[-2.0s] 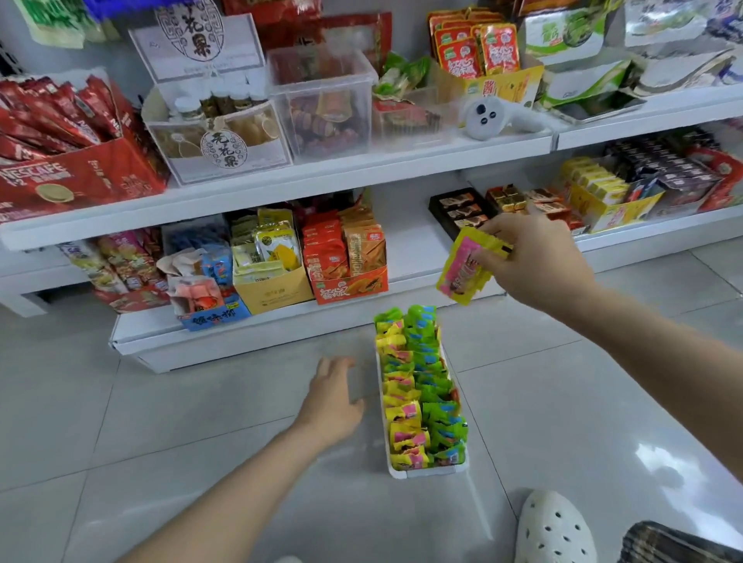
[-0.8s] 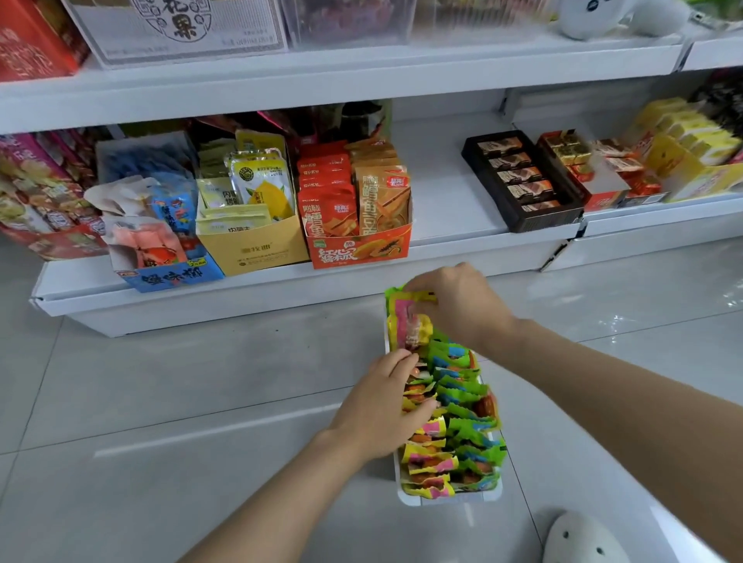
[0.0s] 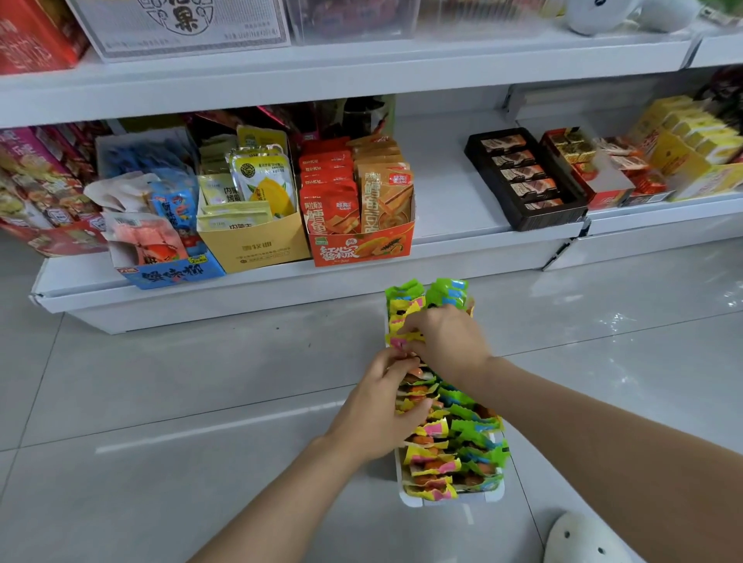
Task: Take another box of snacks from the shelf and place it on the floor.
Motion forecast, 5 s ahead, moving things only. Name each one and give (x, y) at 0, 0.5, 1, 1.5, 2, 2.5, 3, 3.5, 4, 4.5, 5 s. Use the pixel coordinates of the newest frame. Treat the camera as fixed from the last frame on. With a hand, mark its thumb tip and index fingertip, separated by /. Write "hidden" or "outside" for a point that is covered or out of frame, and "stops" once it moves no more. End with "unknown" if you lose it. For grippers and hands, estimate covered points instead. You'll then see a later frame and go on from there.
yellow and pink sausage packet: hidden (403, 325) (403, 325) (403, 325) (419, 321) (674, 324) outside outside outside outside (597, 398)
left hand: (433, 397)/(421, 359) (430, 403)/(418, 361) (425, 400)/(411, 365) (425, 395)/(415, 363) (424, 394)/(417, 363) (446, 473)/(422, 398) outside/(540, 515) (608, 552)/(664, 467) outside/(696, 507) unknown
right hand: (402, 339)/(398, 324) (401, 340)/(403, 331) (397, 339)/(397, 338) (406, 333)/(416, 319) (441, 303)/(457, 304) outside outside unknown

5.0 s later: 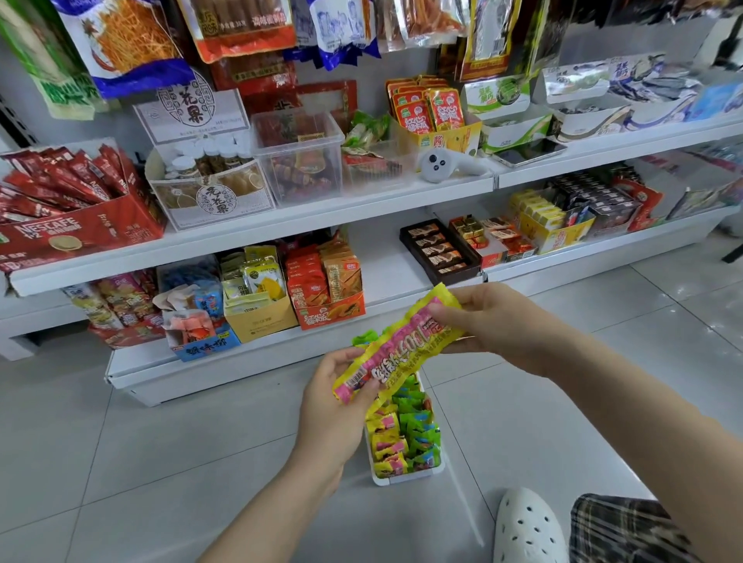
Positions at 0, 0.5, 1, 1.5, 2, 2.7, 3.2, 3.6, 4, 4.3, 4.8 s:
yellow and pink sausage packet: (401, 351) (406, 353) (389, 314) (369, 342) (368, 357) (367, 373) hidden hidden hidden hidden hidden
yellow and pink sausage packet: hidden hidden hidden hidden hidden hidden (362, 359) (364, 362) (368, 351) (396, 312) (382, 345)
left hand: (376, 381)/(365, 350) (377, 406)/(372, 384) (384, 372)/(372, 346) (387, 389)/(376, 374) (383, 394)/(376, 375) (390, 404)/(377, 379) (387, 402)/(376, 375) (384, 401)/(375, 374) (386, 415)/(372, 375) (372, 389)/(353, 355) (335, 404)/(342, 392)
right hand: (427, 309)/(419, 320) (419, 324)/(432, 325) (398, 298)/(397, 297) (377, 337)/(372, 336) (361, 339)/(361, 341) (376, 358)/(375, 357) (369, 357)/(364, 357) (362, 353)/(358, 347) (376, 336)/(378, 335) (409, 285)/(426, 286) (423, 286)/(421, 287)

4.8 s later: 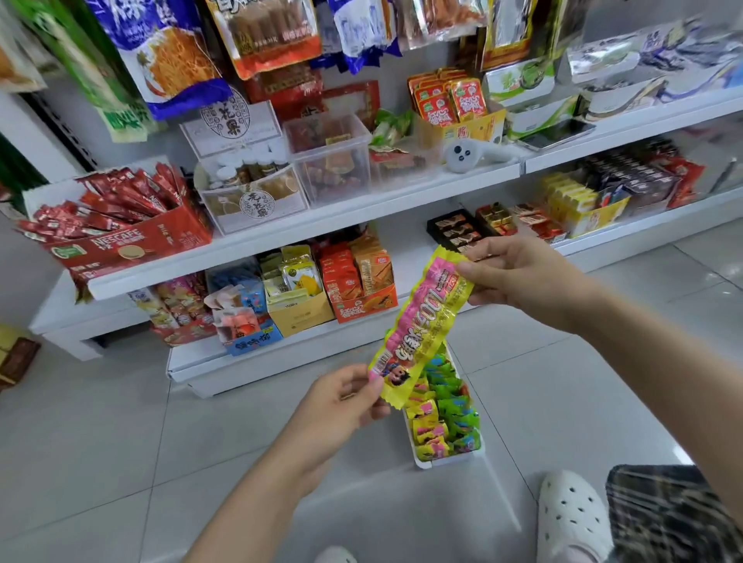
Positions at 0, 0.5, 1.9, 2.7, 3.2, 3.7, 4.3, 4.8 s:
yellow and pink sausage packet: (423, 326) (454, 310) (458, 305) (442, 329) (438, 299) (423, 313) (401, 343) (405, 349)
left hand: (381, 382)/(387, 372) (402, 353)/(403, 357) (449, 339)/(451, 329) (407, 372)/(399, 363) (405, 361)/(395, 345) (416, 359)/(394, 339) (418, 378)/(410, 361) (401, 359)/(403, 354)
right hand: (459, 270)/(456, 271) (499, 247)/(507, 257) (481, 257)/(463, 254) (471, 293)/(465, 298) (452, 282)/(450, 287) (439, 297)/(439, 301) (409, 332)/(409, 335) (406, 342)/(408, 336)

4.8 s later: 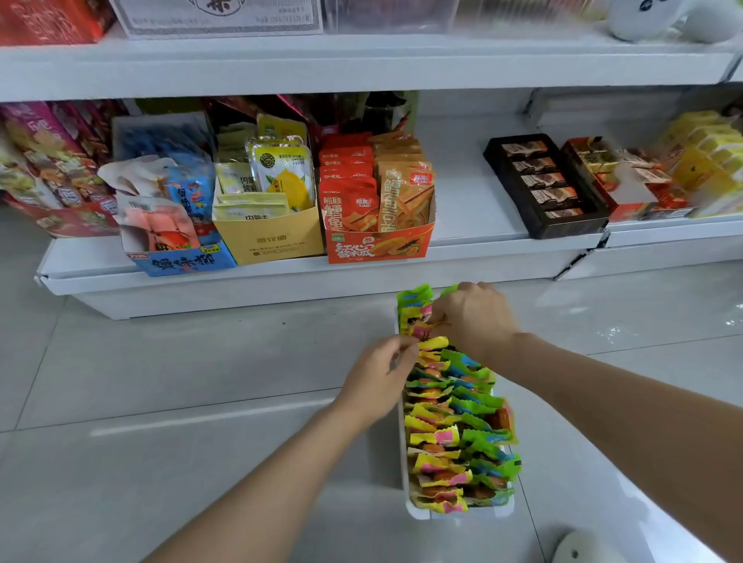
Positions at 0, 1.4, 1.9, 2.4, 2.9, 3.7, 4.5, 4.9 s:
yellow and pink sausage packet: hidden (475, 271) (734, 336) outside outside outside (692, 363) (614, 255)
left hand: (418, 346)/(419, 336) (436, 388)/(422, 342) (703, 459)/(622, 392) outside/(643, 542) (732, 506)/(652, 518) (618, 499)/(582, 406) (524, 423)/(512, 370) (387, 369)/(373, 335)
right hand: (428, 319)/(430, 309) (515, 243)/(535, 246) outside outside outside outside outside (644, 239)/(637, 250)

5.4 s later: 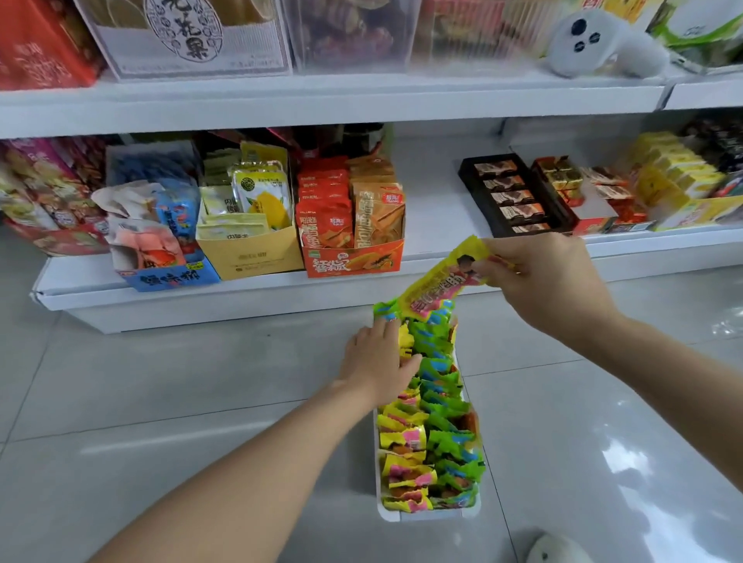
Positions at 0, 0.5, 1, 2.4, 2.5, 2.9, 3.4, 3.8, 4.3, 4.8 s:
yellow and pink sausage packet: (443, 282) (397, 326) (395, 336) hidden hidden hidden hidden hidden hidden hidden
green and blue sausage packet: (388, 311) (388, 311) (388, 311) (496, 278) (514, 295) (506, 372) (518, 362) (504, 372) (534, 355) (546, 385)
left hand: (419, 350)/(398, 318) (420, 374)/(411, 344) (408, 372)/(400, 343) (418, 361)/(395, 314) (436, 366)/(400, 303) (450, 525)/(422, 466) (378, 444)/(504, 464) (460, 546)/(400, 426) outside/(479, 411) (442, 476)/(426, 406)
right hand: (478, 259)/(468, 263) (410, 315)/(408, 318) (394, 332)/(396, 325) (517, 232)/(538, 228) (559, 216)/(579, 210) (631, 250)/(663, 258) (673, 220)/(696, 212) (707, 187)/(569, 231) (644, 243)/(577, 235) outside/(598, 228)

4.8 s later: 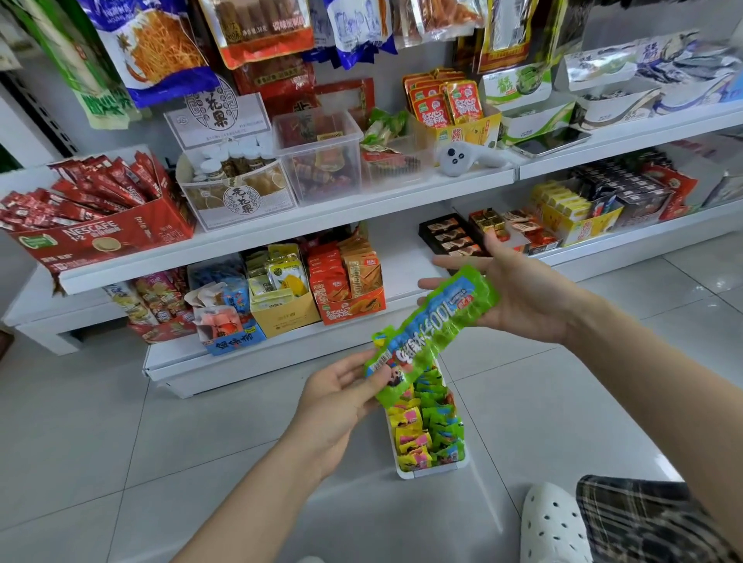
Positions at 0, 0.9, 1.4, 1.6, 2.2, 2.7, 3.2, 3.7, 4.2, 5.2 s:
green and blue sausage packet: (430, 332) (415, 296) (387, 336) (384, 339) (385, 352) hidden hidden hidden hidden hidden
green and blue sausage packet: hidden hidden hidden hidden (383, 336) (385, 344) (409, 275) (426, 324) (425, 332) (434, 325)
left hand: (390, 374)/(385, 353) (405, 350)/(392, 331) (405, 364)/(397, 347) (401, 369)/(396, 348) (401, 372)/(397, 354) (400, 372)/(395, 348) (397, 377)/(385, 349) (397, 396)/(393, 378) (387, 384)/(375, 391) (428, 373)/(424, 351)
right hand: (476, 237)/(432, 266) (426, 283)/(425, 285) (390, 322)/(384, 316) (386, 328)/(379, 326) (385, 344)/(385, 342) (387, 336)/(391, 332) (421, 265)/(431, 271) (461, 265)/(475, 273) (465, 276)/(478, 280) (459, 270)/(441, 275)

